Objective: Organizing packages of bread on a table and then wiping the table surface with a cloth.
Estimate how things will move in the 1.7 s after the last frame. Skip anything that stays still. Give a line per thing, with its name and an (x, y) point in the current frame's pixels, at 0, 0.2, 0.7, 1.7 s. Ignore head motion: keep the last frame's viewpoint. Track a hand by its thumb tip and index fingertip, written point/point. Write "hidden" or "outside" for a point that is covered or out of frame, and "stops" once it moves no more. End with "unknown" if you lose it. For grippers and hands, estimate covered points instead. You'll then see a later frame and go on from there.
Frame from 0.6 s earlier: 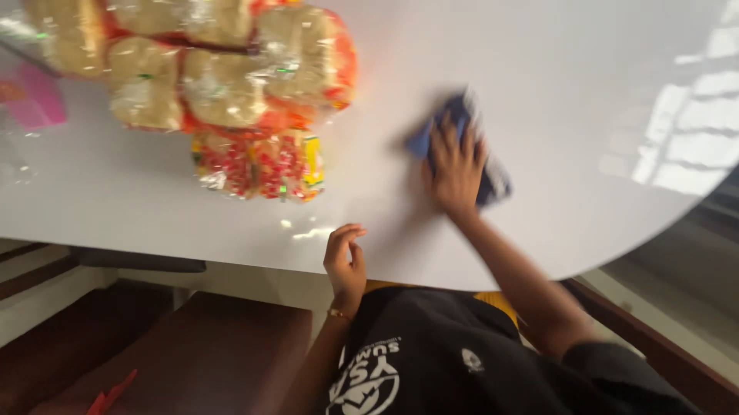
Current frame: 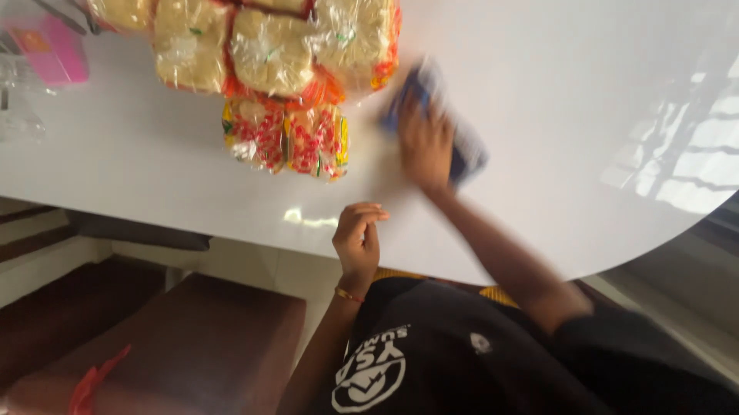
blue cloth with white trim: (434, 124) (424, 239) (609, 199) (560, 19)
left hand: (370, 215)/(383, 215) (399, 204)/(411, 201) (400, 170)/(401, 149) (410, 179)/(402, 155)
right hand: (412, 135)/(410, 102) (383, 260)/(382, 227) (583, 196)/(612, 170) (516, 19)/outside

